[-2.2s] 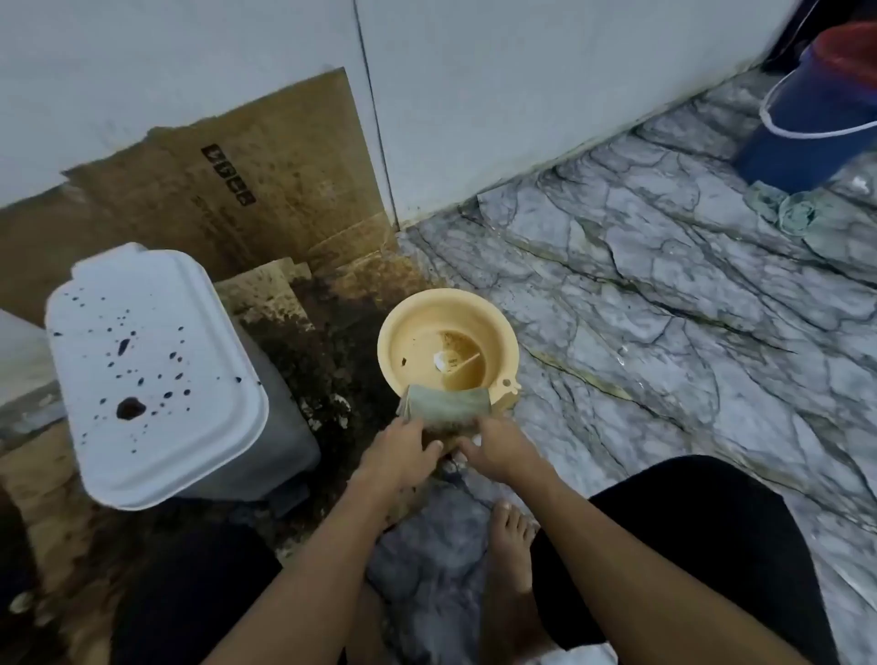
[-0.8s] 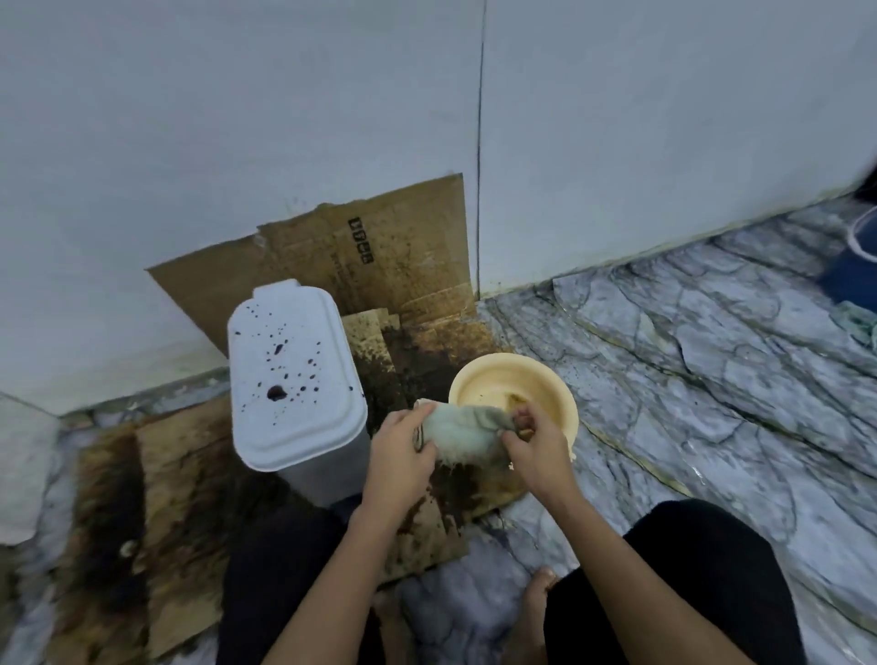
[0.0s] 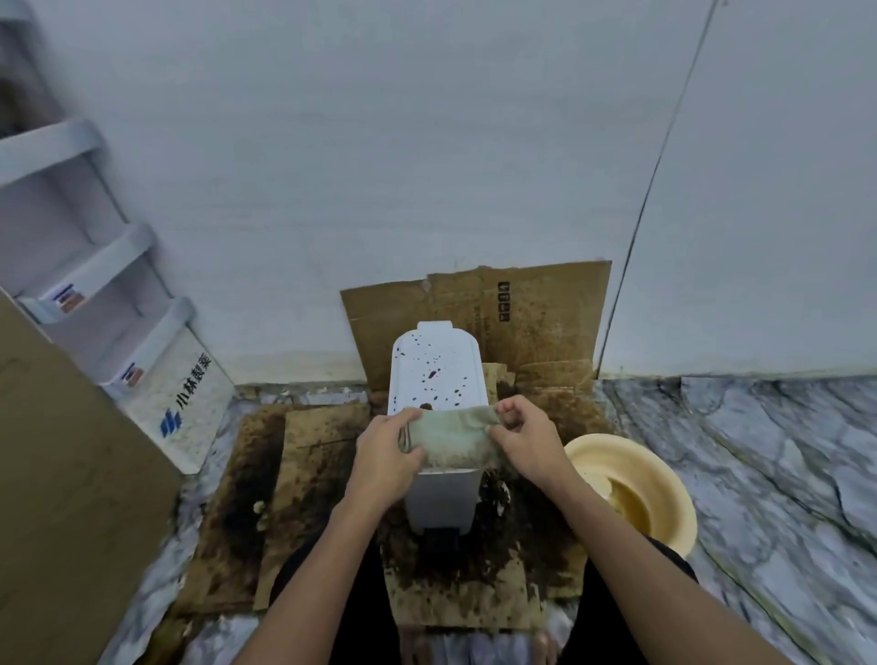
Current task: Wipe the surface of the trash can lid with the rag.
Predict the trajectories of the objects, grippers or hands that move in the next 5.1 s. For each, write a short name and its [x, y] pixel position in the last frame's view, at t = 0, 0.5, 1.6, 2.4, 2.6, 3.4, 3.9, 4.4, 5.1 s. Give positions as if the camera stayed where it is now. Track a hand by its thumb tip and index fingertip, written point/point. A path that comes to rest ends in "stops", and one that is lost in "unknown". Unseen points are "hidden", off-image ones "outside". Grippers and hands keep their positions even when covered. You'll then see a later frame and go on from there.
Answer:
grey-green rag: [454, 437] [436, 421] [414, 329] [436, 367] [447, 332] [494, 406] [497, 430] [493, 444] [422, 376]
left hand: [420, 446]/[416, 408] [415, 430]/[402, 395] [451, 446]/[389, 390] [452, 441]/[386, 391] [451, 441]/[388, 388] [468, 432]/[440, 390] [468, 434]/[438, 393] [469, 433]/[439, 390] [407, 420]/[386, 402]
right hand: [489, 427]/[495, 418] [473, 411]/[473, 386] [420, 340]/[416, 321] [440, 380]/[439, 364] [454, 345]/[453, 330] [492, 423]/[488, 405] [496, 442]/[491, 424] [496, 454]/[489, 438] [411, 398]/[408, 375]

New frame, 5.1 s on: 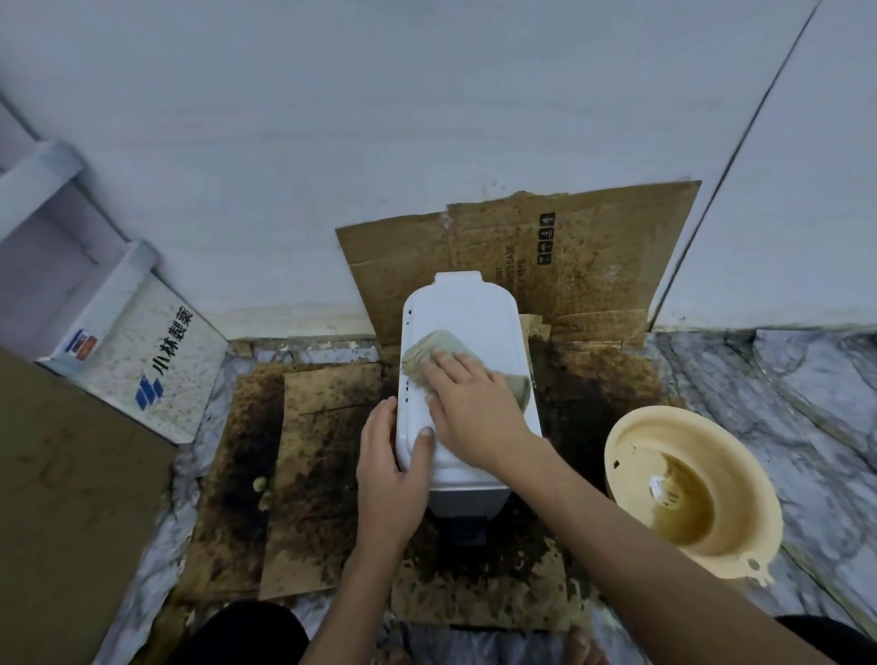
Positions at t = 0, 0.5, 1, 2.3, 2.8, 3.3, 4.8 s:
grey-green rag: [445, 358] [447, 399] [451, 396] [402, 377] [401, 397] [409, 327] [392, 402]
left hand: [426, 424]/[397, 393] [430, 383]/[406, 364] [412, 367]/[403, 341] [397, 351]/[404, 324] [393, 403]/[405, 364] [396, 322]/[408, 297] [385, 425]/[399, 398]
right hand: [431, 390]/[426, 354] [465, 388]/[449, 367] [477, 410]/[480, 378] [509, 350]/[520, 330] stops

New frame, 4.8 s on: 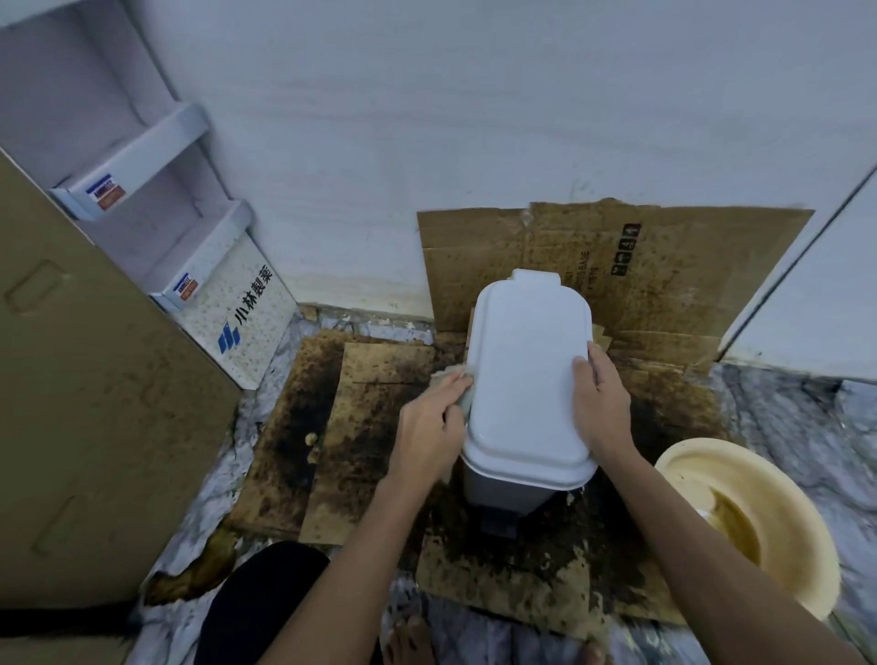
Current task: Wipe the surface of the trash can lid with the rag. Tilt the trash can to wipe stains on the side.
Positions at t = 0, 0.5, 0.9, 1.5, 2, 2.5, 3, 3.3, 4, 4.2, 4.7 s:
grey-green rag: [458, 385] [456, 466] [544, 412] [528, 376] [556, 386] [597, 383] [581, 451] [514, 433] [433, 360] [453, 396] [448, 385]
grey pedal trash can with white lid: [528, 394] [528, 394] [528, 394] [528, 394] [528, 394] [520, 400] [509, 403] [490, 413] [439, 435] [431, 431] [436, 419]
left hand: [449, 406]/[464, 382] [463, 463]/[467, 427] [552, 421]/[552, 373] [507, 354]/[502, 321] [504, 380]/[495, 347] [566, 326]/[561, 303] [571, 344]/[565, 294] [488, 367]/[485, 303] [412, 384]/[390, 318] [401, 383]/[378, 318] [415, 369]/[395, 307]
right hand: [583, 358]/[586, 340] [584, 358]/[579, 344] [598, 384]/[589, 371] [543, 377]/[547, 342] [545, 407]/[565, 391] [585, 390]/[617, 371] [567, 458]/[588, 431] [501, 448]/[520, 415] [428, 385]/[442, 351] [449, 419]/[465, 387] [444, 409]/[456, 377]

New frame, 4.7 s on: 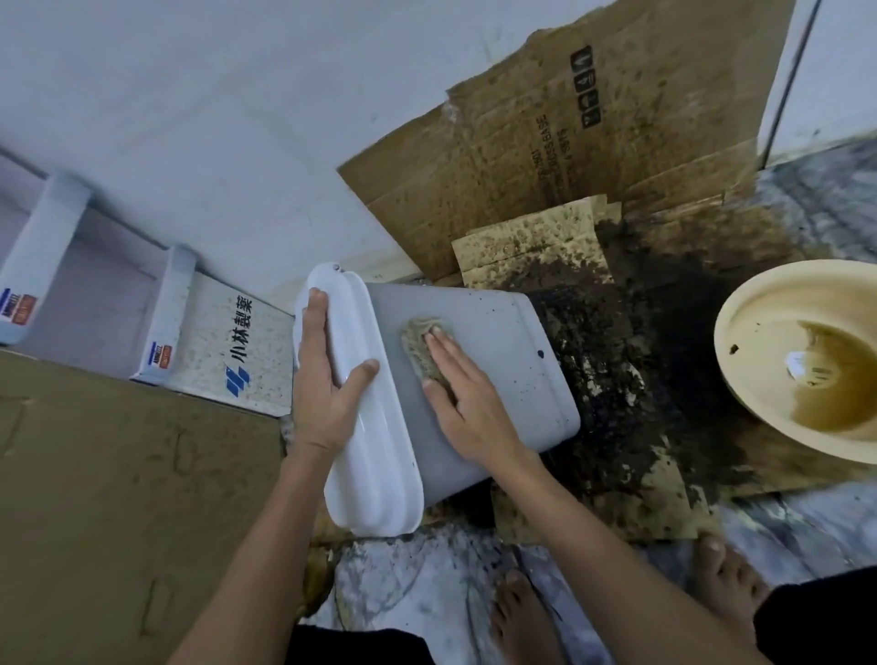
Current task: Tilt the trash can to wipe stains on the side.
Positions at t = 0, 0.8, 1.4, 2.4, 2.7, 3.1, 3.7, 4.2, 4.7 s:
grey-green rag: [422, 348] [498, 309] [502, 336] [503, 316] [517, 340] [481, 365] [472, 411] [437, 395] [562, 372]
grey pedal trash can with white lid: [425, 391] [430, 389] [429, 372] [433, 367] [440, 361] [456, 348] [448, 364] [444, 360] [443, 348]
left hand: [370, 351]/[321, 293] [373, 351]/[324, 291] [387, 331]/[338, 273] [392, 329]/[343, 267] [407, 306]/[367, 247] [419, 275]/[388, 234] [392, 345]/[366, 310] [377, 353]/[353, 316] [390, 346]/[364, 306]
right hand: [427, 377]/[430, 335] [496, 327]/[506, 300] [506, 354]/[513, 323] [507, 332]/[510, 303] [515, 359]/[525, 332] [483, 387]/[491, 348] [476, 434]/[481, 385] [446, 425]/[447, 377] [559, 389]/[570, 373]

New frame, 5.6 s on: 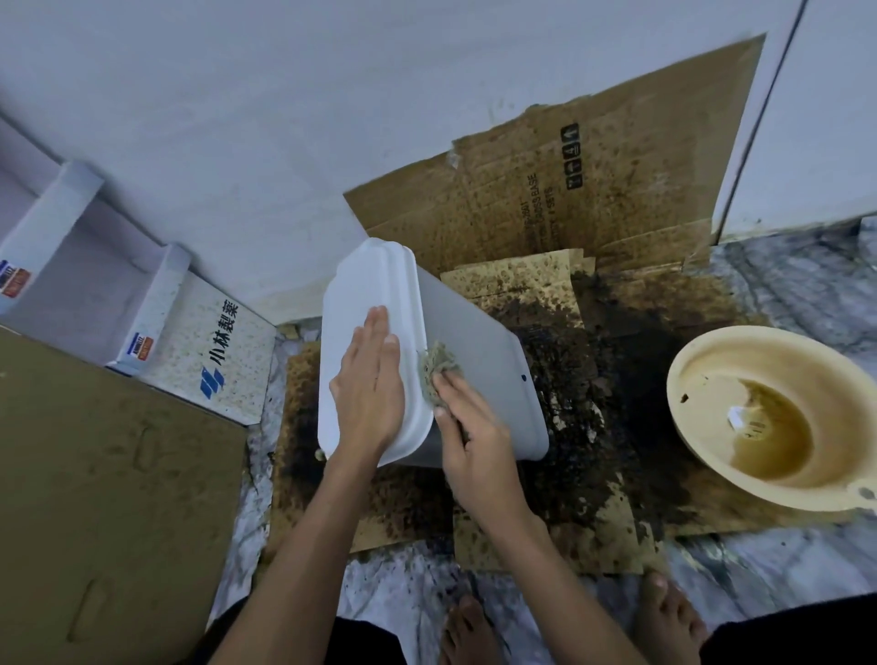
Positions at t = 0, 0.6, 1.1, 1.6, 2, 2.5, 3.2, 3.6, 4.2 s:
grey-green rag: [438, 369] [442, 358] [452, 349] [454, 292] [481, 302] [488, 337] [531, 355] [554, 309] [458, 309]
grey pedal trash can with white lid: [422, 363] [430, 362] [430, 368] [428, 371] [439, 386] [438, 401] [453, 402] [489, 362] [501, 382]
left hand: [386, 335]/[381, 306] [391, 332]/[387, 304] [405, 287]/[369, 290] [403, 313]/[359, 269] [410, 354]/[376, 289] [425, 273]/[398, 249] [436, 300]/[418, 248] [446, 314]/[424, 246] [471, 317]/[450, 274]
right hand: [443, 408]/[438, 374] [455, 398]/[446, 365] [460, 372]/[455, 345] [446, 297]/[453, 274] [477, 302]/[480, 290] [488, 349]/[494, 321] [530, 363]/[528, 339] [557, 323]/[554, 297] [472, 324]/[470, 297]

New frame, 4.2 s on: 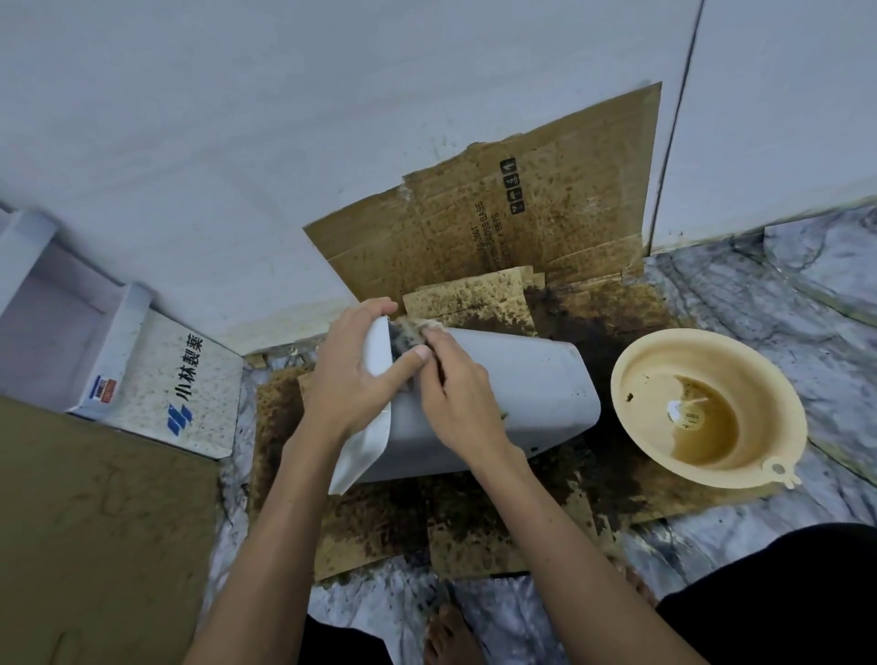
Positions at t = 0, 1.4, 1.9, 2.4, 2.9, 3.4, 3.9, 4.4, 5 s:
grey-green rag: [411, 337] [473, 382] [421, 383] [496, 344] [562, 356] [448, 376] [458, 339] [542, 341] [562, 310]
grey pedal trash can with white lid: [452, 400] [442, 410] [446, 411] [444, 412] [440, 416] [446, 412] [437, 408] [440, 386] [449, 327]
left hand: [421, 346]/[401, 307] [358, 355]/[366, 337] [354, 352]/[361, 336] [351, 359]/[361, 338] [347, 368]/[353, 345] [349, 361]/[356, 343] [354, 364]/[362, 325] [358, 326]/[372, 306] [377, 313]/[387, 283]
right hand: [424, 351]/[422, 325] [474, 405]/[488, 365] [429, 414]/[438, 372] [495, 364]/[506, 338] [563, 366]/[574, 346] [445, 409]/[456, 370] [470, 362]/[473, 330] [547, 343]/[548, 335] [559, 322]/[571, 300]

